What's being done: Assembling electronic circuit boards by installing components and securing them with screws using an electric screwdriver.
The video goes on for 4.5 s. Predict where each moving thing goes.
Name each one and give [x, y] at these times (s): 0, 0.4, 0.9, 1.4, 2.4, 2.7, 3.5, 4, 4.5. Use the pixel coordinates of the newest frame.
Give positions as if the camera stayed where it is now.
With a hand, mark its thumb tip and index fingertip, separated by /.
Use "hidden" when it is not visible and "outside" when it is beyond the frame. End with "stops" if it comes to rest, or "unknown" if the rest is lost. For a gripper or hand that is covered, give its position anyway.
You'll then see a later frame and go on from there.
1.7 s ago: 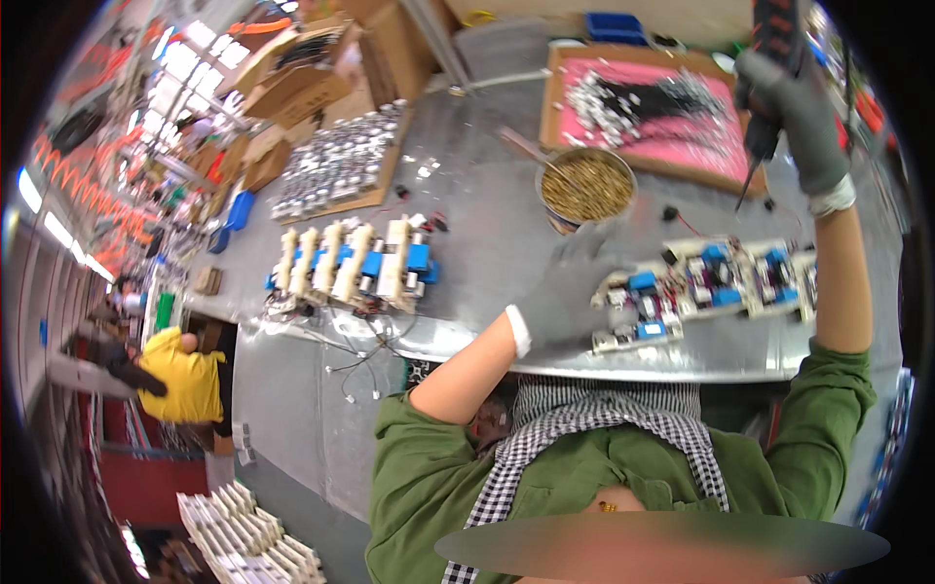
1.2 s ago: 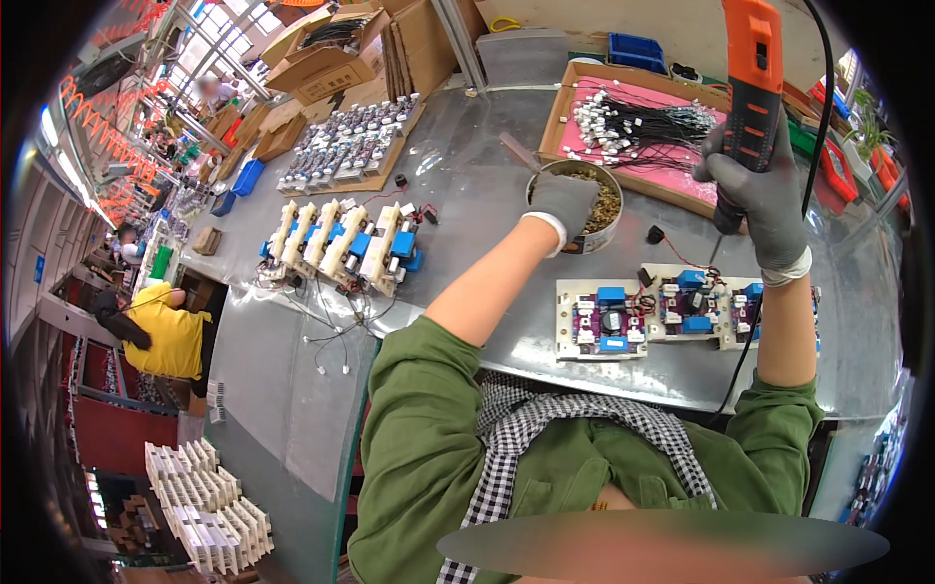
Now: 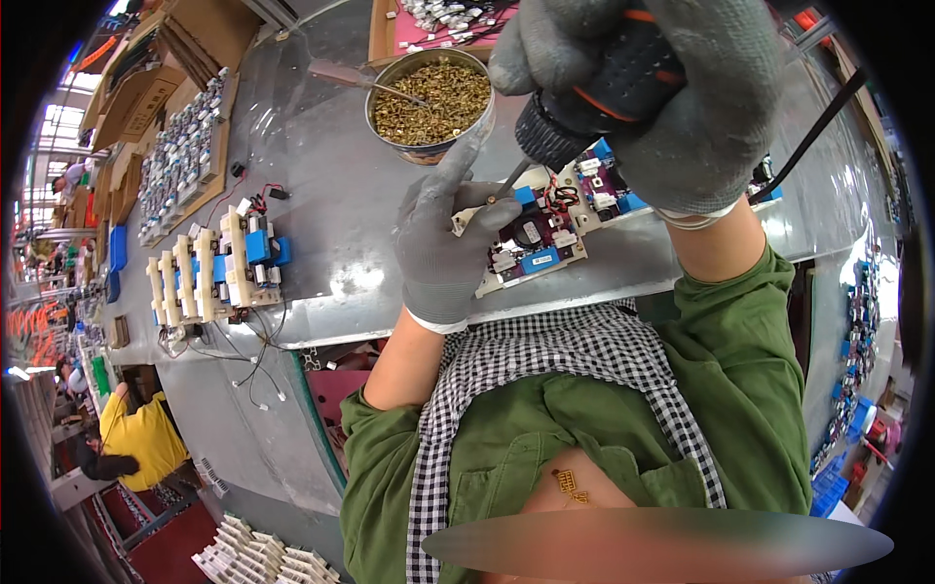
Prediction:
orange and black electric screwdriver: [628, 73] [633, 91] [656, 53] [657, 60] [654, 68] [625, 85] [520, 132] [530, 99] [514, 101]
small brass screw: [492, 200] [501, 204] [538, 188] hidden hidden hidden hidden hidden hidden
left hand: [507, 207]/[465, 140] [516, 208]/[486, 136] [569, 288]/[500, 177] [569, 283]/[515, 183] [422, 114]/[419, 106] [457, 163]/[443, 114] [475, 234]/[379, 175] [526, 268]/[441, 189] [497, 246]/[455, 174]
right hand: outside [713, 26]/outside [559, 63]/[569, 59] [586, 86]/[587, 98] [657, 1]/outside outside [422, 23]/[454, 17] [423, 146]/[430, 105] [415, 106]/[443, 77]

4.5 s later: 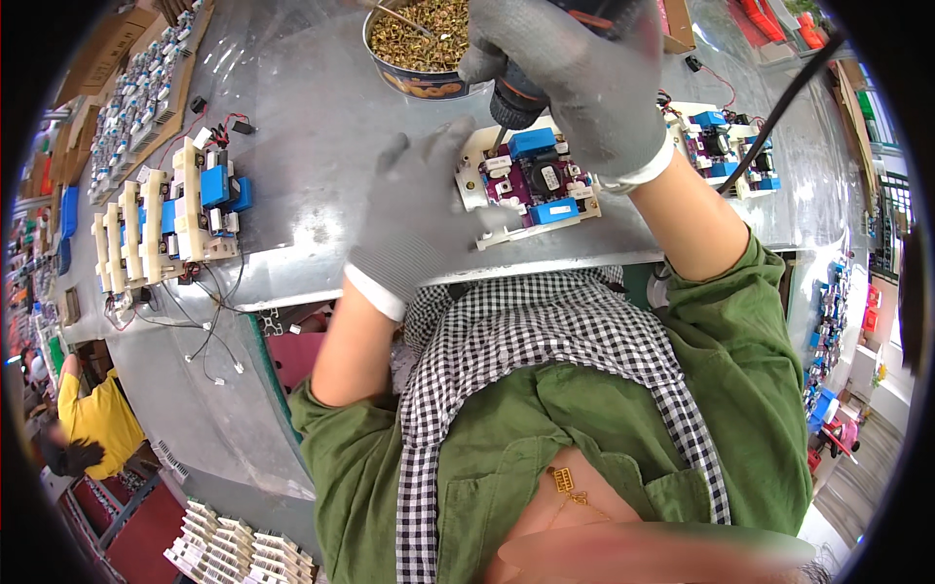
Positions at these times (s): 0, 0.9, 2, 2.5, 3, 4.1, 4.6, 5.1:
orange and black electric screwdriver: [577, 26] [677, 60] [792, 155] [720, 106] [760, 140] [700, 69] [768, 72] [769, 74]
small brass screw: hidden [479, 119] [537, 176] [545, 171] [630, 218] hidden hidden hidden
left hand: [494, 195]/[455, 110] [488, 130]/[468, 85] [531, 181]/[544, 111] [545, 178]/[562, 111] [530, 211]/[515, 121] outside unknown

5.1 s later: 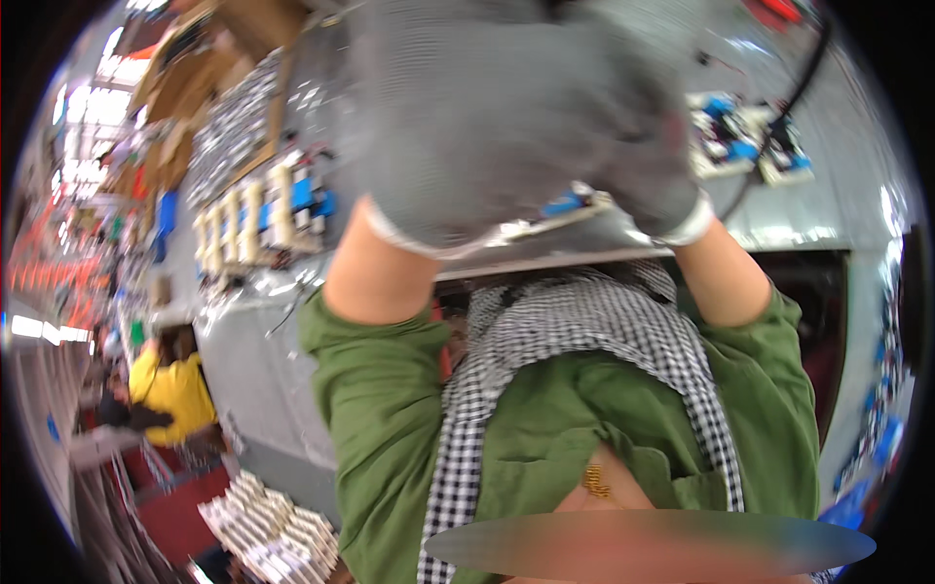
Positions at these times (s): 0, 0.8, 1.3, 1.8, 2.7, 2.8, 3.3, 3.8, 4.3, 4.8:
orange and black electric screwdriver: [626, 29] [650, 32] [648, 16] outside hidden hidden [754, 61] [563, 146] [563, 130] [501, 130]
black wire with white connector: hidden hidden hidden hidden hidden hidden [560, 35] [474, 238] [471, 238] hidden
small brass screw: hidden hidden hidden [526, 127] [606, 131] [622, 133] [690, 144] [532, 225] [517, 221] hidden
right hand: [541, 129]/[560, 33] outside outside unknown

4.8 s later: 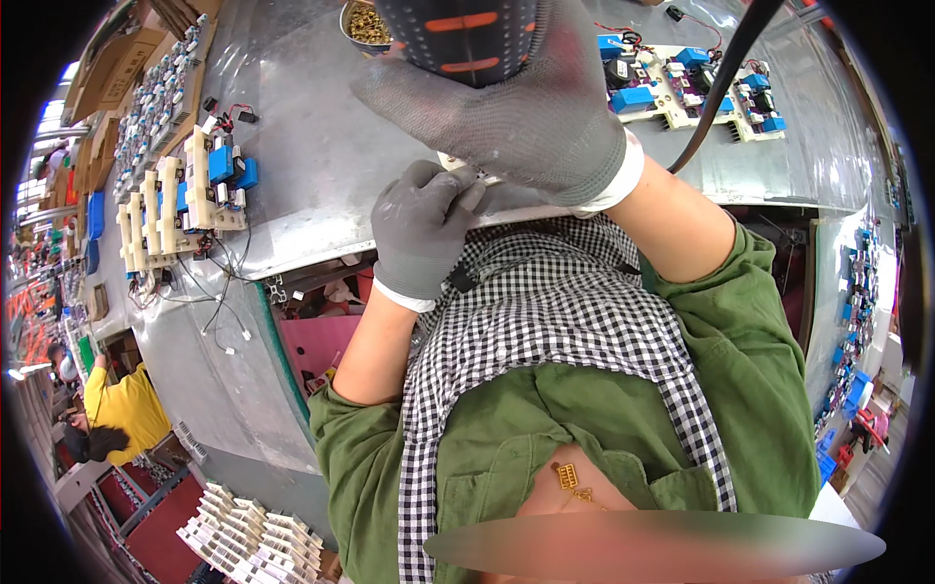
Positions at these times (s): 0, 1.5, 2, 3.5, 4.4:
orange and black electric screwdriver: [467, 29] [423, 38] [460, 31] [576, 32] [635, 31]
left hand: [480, 191]/[469, 179] [170, 43]/outside [355, 73]/[323, 52] [442, 133]/[452, 119] [366, 27]/outside
right hand: [363, 103]/outside [352, 73]/outside [378, 43]/outside outside outside

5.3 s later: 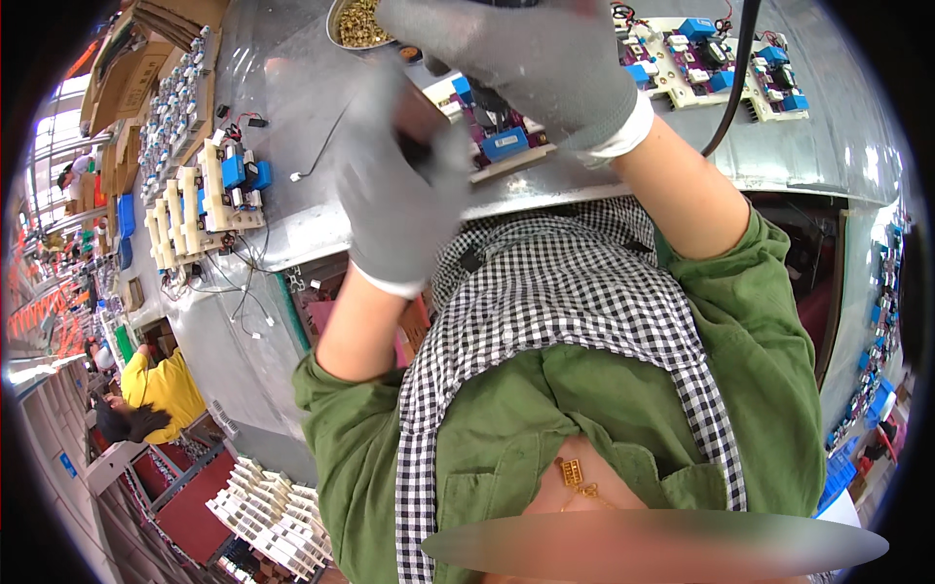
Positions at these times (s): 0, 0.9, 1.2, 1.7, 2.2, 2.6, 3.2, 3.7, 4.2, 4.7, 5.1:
orange and black electric screwdriver: [504, 12] outside outside outside outside outside outside hidden hidden hidden hidden
small screwdriver with reddish handle: [424, 109] outside [341, 41] [384, 66] [387, 76] [386, 80] [288, 112] stops
left hand: [432, 106]/[392, 61] outside [336, 78]/[315, 64] [406, 83]/[403, 67] [390, 83]/[389, 68] [379, 90]/[385, 71] [411, 101]/[391, 71] [404, 109]/[395, 91] [398, 108]/[388, 93] [396, 118]/[383, 88] [397, 116]/[386, 81]

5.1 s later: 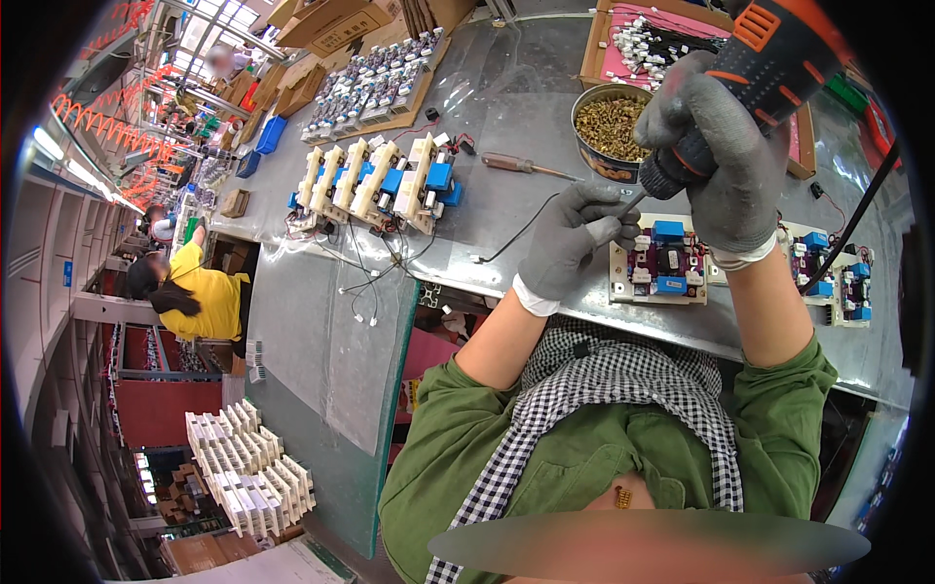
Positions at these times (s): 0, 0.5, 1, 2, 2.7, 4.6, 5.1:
orange and black electric screwdriver: [748, 85] [750, 86] [759, 86] [764, 139] [729, 198] [697, 143] [699, 146]
black wire with white connector: [539, 212] [539, 212] [560, 195] hidden [531, 270] [556, 260] [556, 260]
left hand: [613, 221]/[613, 190] [618, 225]/[619, 194] [578, 198]/[569, 178] [590, 183]/[588, 178] [603, 283]/[605, 277] [656, 305]/[633, 242] [662, 310]/[638, 247]
right hand: [693, 89]/[685, 107] [694, 91]/[687, 106] [710, 96]/[701, 103] [714, 75]/[731, 78] [670, 194]/[673, 194] [638, 117]/[666, 84] [648, 113]/[662, 116]

